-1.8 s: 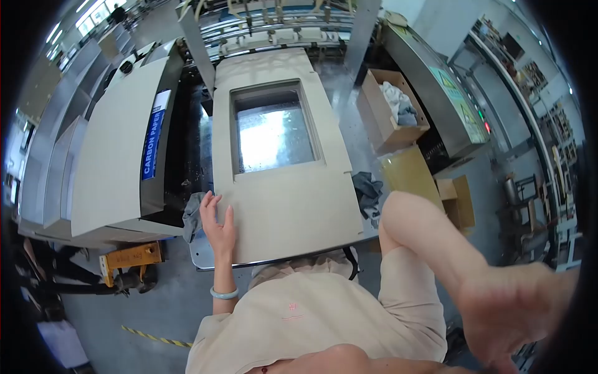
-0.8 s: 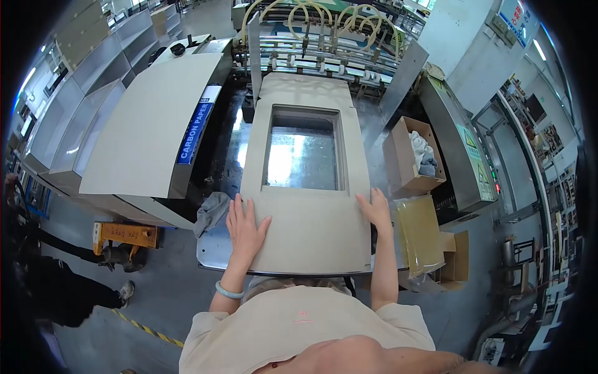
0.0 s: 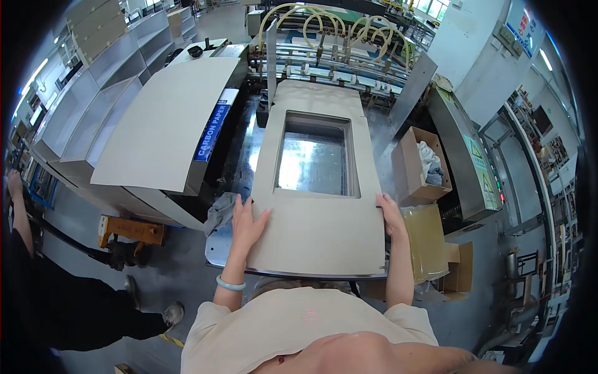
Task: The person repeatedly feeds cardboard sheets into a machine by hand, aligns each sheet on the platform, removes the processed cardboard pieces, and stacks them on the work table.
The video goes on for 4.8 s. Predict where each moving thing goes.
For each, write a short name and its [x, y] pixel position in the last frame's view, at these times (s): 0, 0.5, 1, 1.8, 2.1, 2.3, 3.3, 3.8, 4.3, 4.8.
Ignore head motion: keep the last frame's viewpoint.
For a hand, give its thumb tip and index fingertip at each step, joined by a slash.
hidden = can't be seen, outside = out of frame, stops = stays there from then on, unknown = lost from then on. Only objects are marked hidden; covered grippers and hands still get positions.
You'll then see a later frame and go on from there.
cardboard sheet with window cutout: [316, 205] [319, 184] [317, 197] [317, 193] [317, 184] [318, 179] [318, 154] [320, 142] [321, 138] [322, 125]
left hand: [268, 211]/[249, 199] [260, 194]/[257, 190] [257, 202]/[257, 200] [258, 194]/[257, 190] [257, 184]/[254, 179] [252, 178]/[247, 175] [212, 196]/[207, 184] [181, 198]/[173, 174] [171, 195]/[172, 182] [166, 191]/[167, 183]
right hand: [375, 201]/[373, 194] [377, 200]/[372, 192] [376, 201]/[376, 194] [371, 194]/[377, 184] [374, 183]/[377, 179] [380, 175]/[375, 175] [342, 162]/[328, 151] [328, 159]/[313, 155] [321, 160]/[309, 154] [316, 161]/[310, 151]

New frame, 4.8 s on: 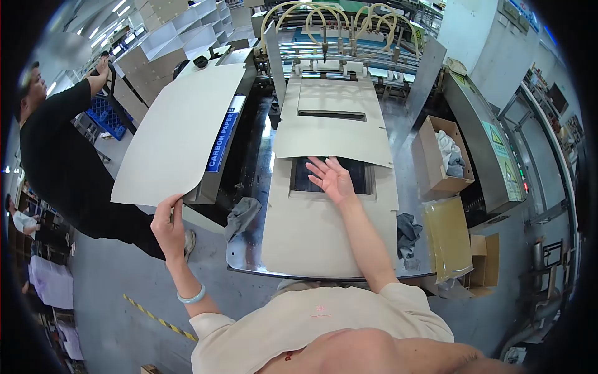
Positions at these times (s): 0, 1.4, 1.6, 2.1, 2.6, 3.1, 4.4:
cardboard sheet with window cutout: [332, 123] [318, 90] [318, 90] hidden hidden hidden hidden
plain cardboard sheet: [179, 131] [198, 163] [219, 165] [281, 173] [326, 165] [348, 132] [352, 134]
left hand: [180, 203]/[180, 196] [258, 241]/[255, 232] [193, 240]/[176, 230] [209, 208]/[221, 212] [271, 203]/[273, 201] [330, 176]/[331, 180] [321, 203]/[316, 193]
right hand: [329, 161]/[322, 151] [270, 192]/[264, 186] [306, 187]/[311, 182] [388, 158]/[391, 159] [426, 134]/[428, 132] [390, 148]/[388, 137] [366, 171]/[360, 173]

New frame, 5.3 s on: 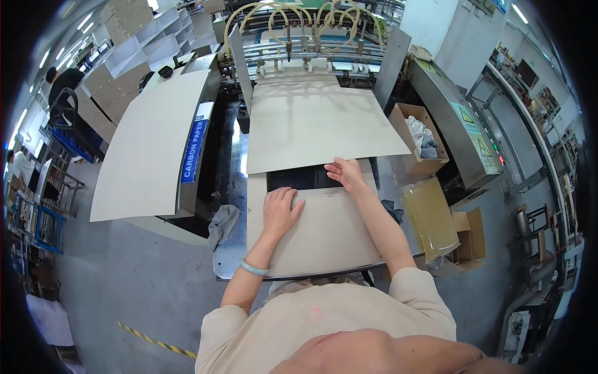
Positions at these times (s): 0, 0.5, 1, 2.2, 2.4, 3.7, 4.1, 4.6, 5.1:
plain cardboard sheet: [322, 123] [320, 120] [319, 114] [319, 106] [319, 104] [315, 86] stops
dark gray rag: [393, 211] [393, 211] [393, 211] [393, 211] [393, 211] [393, 211] [394, 223] [390, 224] [391, 216]
right hand: [336, 158]/[333, 162] [331, 154]/[329, 157] [327, 148]/[325, 150] [321, 127]/[319, 128] [321, 125]/[319, 126] [403, 211]/[407, 202] [396, 222]/[400, 215] [394, 222]/[395, 217] [369, 195]/[369, 186]

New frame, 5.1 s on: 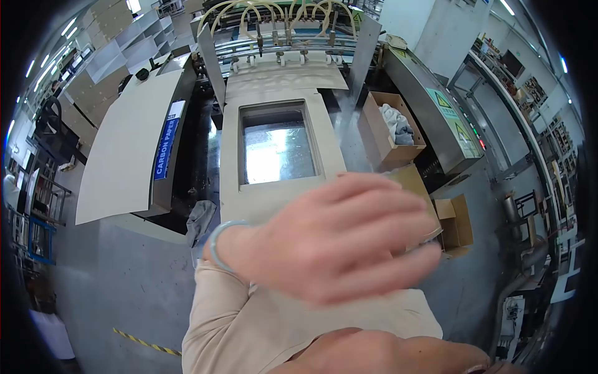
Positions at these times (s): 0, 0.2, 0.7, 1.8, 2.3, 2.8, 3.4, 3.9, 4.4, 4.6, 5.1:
left hand: [400, 246]/[436, 243] [337, 356]/outside [252, 268]/[271, 273] [250, 209]/[229, 195] stops
right hand: [339, 183]/[339, 173] [306, 187]/[305, 181] [305, 185]/[304, 184] [336, 188]/[349, 174] [339, 190]/[351, 179] [342, 202]/[354, 189] [344, 217]/[355, 203] [349, 209]/[351, 203] [352, 206]/[351, 202] [351, 207]/[350, 201] [351, 207]/[353, 192]

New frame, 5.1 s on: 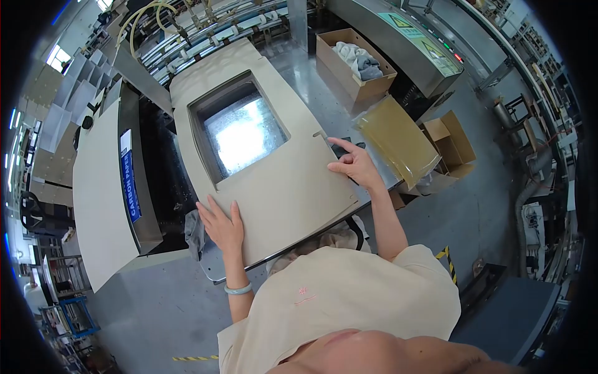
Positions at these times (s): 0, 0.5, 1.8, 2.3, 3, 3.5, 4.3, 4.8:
cardboard sheet with window cutout: [260, 171] [259, 174] [258, 171] [256, 169] [254, 165] [247, 155] [238, 137] [233, 117]
left hand: [234, 205]/[209, 199] [234, 205]/[208, 199] [216, 225]/[212, 219] [212, 220]/[207, 216] [211, 218]/[203, 215] [211, 220]/[197, 216] stops
right hand: [333, 168]/[330, 150] [334, 168]/[330, 153] [328, 169]/[326, 154] [326, 164]/[327, 147] [323, 157]/[326, 141] [315, 147]/[316, 133] [282, 120]/[266, 120] [247, 110]/[237, 105]

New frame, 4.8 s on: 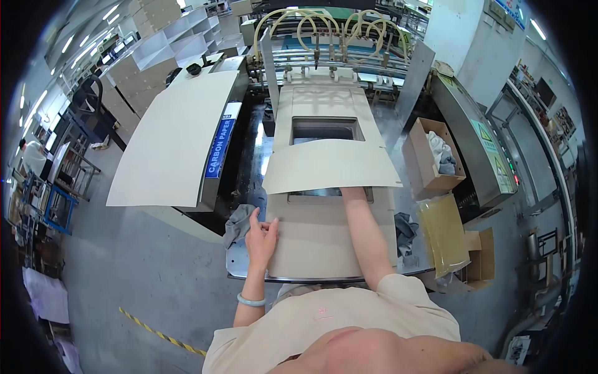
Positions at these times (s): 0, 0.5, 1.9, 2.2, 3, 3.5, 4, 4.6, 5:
cardboard sheet with window cutout: [329, 150] [332, 140] [331, 117] [329, 114] [321, 100] [321, 100] hidden hidden hidden
plain cardboard sheet: [173, 136] [173, 136] [173, 136] [173, 136] [173, 136] [173, 136] [171, 147] [171, 112] [192, 167]
dark gray rag: [406, 231] [406, 231] [405, 216] [404, 232] [404, 232] [404, 232] [404, 232] [403, 228] hidden
left hand: [274, 223]/[258, 212] [318, 213]/[318, 200] [425, 231]/[432, 227] [444, 214]/[452, 204] [178, 364]/[139, 346] [188, 205]/[173, 185] [183, 210]/[178, 191] [134, 171]/[133, 168] [232, 226]/[231, 224]
right hand: [349, 151]/[340, 142] [340, 152]/[327, 143] [336, 147]/[327, 140] [337, 146]/[327, 139] [326, 154]/[321, 150] [339, 147]/[334, 142] [411, 208]/[414, 196] [406, 231]/[410, 219] [368, 204]/[365, 195]

